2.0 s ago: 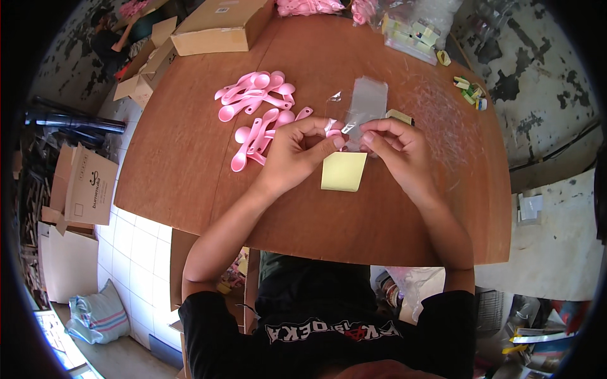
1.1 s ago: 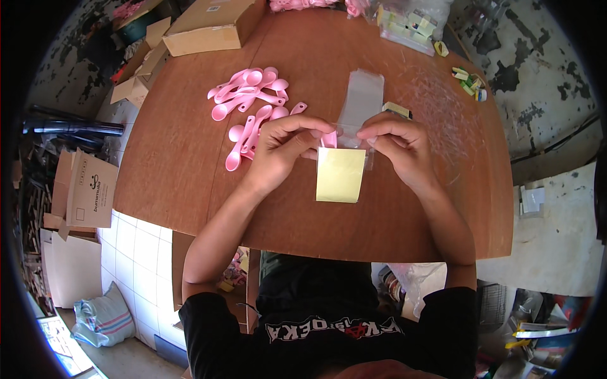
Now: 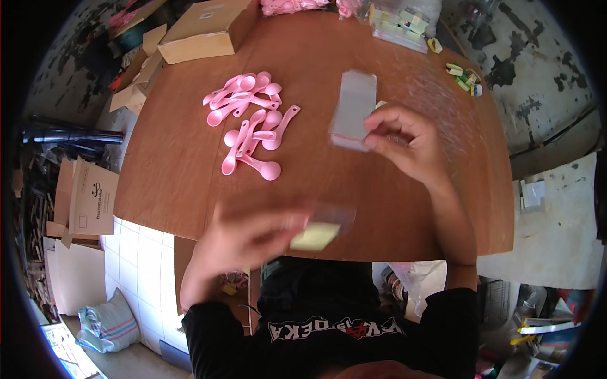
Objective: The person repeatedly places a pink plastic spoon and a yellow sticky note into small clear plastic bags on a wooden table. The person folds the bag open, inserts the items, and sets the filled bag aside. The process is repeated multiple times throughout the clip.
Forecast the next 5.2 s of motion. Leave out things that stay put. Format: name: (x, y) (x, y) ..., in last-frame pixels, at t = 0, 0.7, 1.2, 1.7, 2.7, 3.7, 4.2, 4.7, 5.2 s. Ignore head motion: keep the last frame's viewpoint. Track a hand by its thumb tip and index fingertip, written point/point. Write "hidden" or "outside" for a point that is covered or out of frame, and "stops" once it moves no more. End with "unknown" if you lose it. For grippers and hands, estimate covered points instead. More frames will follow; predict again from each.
clear plastic bag: hidden (357, 118) (356, 125) (352, 130) (350, 134) (333, 111) (326, 148) (333, 149) (325, 166)
yellow-backed card: hidden hidden hidden (392, 125) (372, 97) (334, 135) (362, 98) (369, 99) (362, 117)
left hand: (299, 230)/(305, 213) (311, 293)/(323, 278) (340, 138)/(348, 126) (347, 135)/(347, 122) (341, 138)/(344, 121) (327, 120)/(312, 97) (323, 118)/(318, 96) (338, 138)/(338, 113) (337, 139)/(339, 117)
right hand: (372, 146)/(372, 127) (367, 130)/(367, 131) (367, 130)/(367, 127) (395, 144)/(395, 135) (406, 89)/(404, 82) (361, 114)/(356, 118) (395, 94)/(390, 93) (402, 92)/(399, 89) (387, 106)/(386, 105)

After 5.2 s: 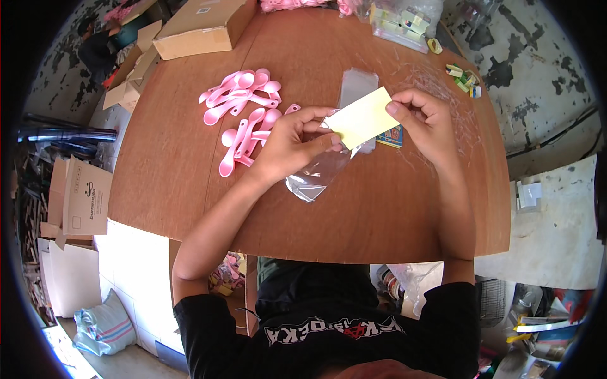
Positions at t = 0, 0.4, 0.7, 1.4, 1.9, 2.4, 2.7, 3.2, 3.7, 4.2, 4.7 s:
clear plastic bag: (321, 168) (322, 167) (325, 171) (276, 102) (278, 102) (313, 137) (321, 141) (321, 147) (323, 145) (360, 103) (326, 156)
yellow-backed card: (361, 118) (331, 159) (324, 172) (283, 110) (284, 112) (313, 145) (318, 150) (314, 159) (318, 156) (353, 112) (324, 171)
pink plastic spoon: hidden hidden hidden hidden hidden (380, 96) (384, 155) (384, 93) (349, 115) (363, 90) (322, 147)
left hand: (335, 141)/(336, 118) (338, 142)/(342, 119) (340, 145)/(346, 122) (284, 86)/(268, 72) (287, 89)/(264, 68) (333, 132)/(325, 97) (336, 144)/(333, 106) (331, 157)/(335, 115) (342, 154)/(338, 103) (340, 149)/(318, 80) (322, 122)/(326, 112)
right hand: (387, 107)/(386, 106) (349, 137)/(350, 132) (349, 163)/(345, 151) (285, 134)/(279, 115) (311, 107)/(307, 102) (405, 64)/(401, 56) (367, 115)/(356, 107) (410, 64)/(406, 53) (367, 80)/(369, 72) (385, 92)/(383, 83) (350, 122)/(343, 112)

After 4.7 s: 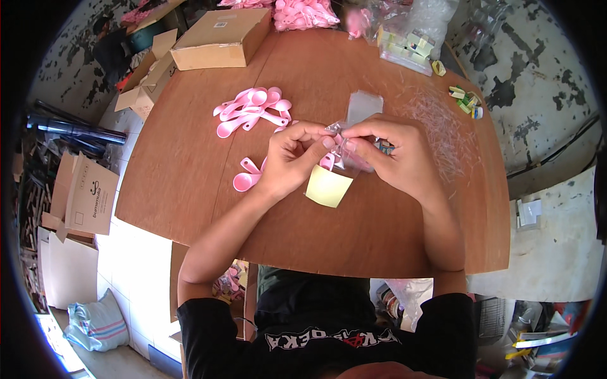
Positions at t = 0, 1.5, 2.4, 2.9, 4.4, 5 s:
clear plastic bag: (331, 172) (322, 189) (327, 159) (330, 163) (345, 169) (340, 169)
yellow-backed card: (328, 187) (314, 201) (324, 172) (331, 177) (345, 176) (340, 176)
pink plastic spoon: (327, 164) hidden (317, 151) (318, 154) (332, 143) (336, 142)
left hand: (328, 141)/(333, 131) (334, 162)/(339, 157) (315, 122)/(324, 119) (303, 116)/(314, 120) (321, 139)/(331, 129) (318, 144)/(325, 135)
right hand: (354, 142)/(348, 132) (351, 150)/(354, 148) (401, 129)/(405, 108) (341, 143)/(335, 141) (370, 139)/(361, 133) (367, 148)/(359, 139)

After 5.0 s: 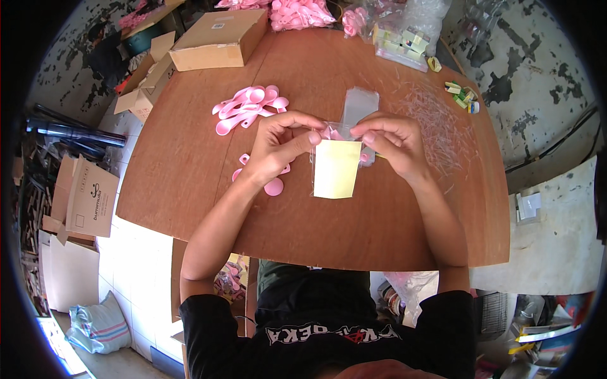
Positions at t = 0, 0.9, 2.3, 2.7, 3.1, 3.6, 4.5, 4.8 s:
clear plastic bag: (337, 162) (236, 273) hidden hidden hidden hidden hidden hidden
pink plastic spoon: hidden (348, 142) (316, 175) stops
clear plastic bag: hidden (364, 122) (357, 128) (349, 139) (335, 139) (342, 168) (332, 159) (329, 166)
yellow-backed card: (388, 139) (388, 139) (388, 139) (388, 139) (382, 139) (324, 108) (319, 159) (318, 151)
left hand: (314, 138)/(322, 129) (238, 286)/(239, 270) (335, 156)/(338, 139) (339, 145)/(341, 141) (331, 130)/(335, 132) (337, 160)/(342, 159) (327, 158)/(342, 149) (333, 145)/(339, 143)
right hand: (362, 141)/(354, 132) (363, 156)/(368, 151) (378, 125)/(376, 124) (388, 150)/(386, 139) (396, 154)/(394, 151) (392, 92)/(388, 85) (363, 133)/(358, 136) (354, 133)/(352, 134)

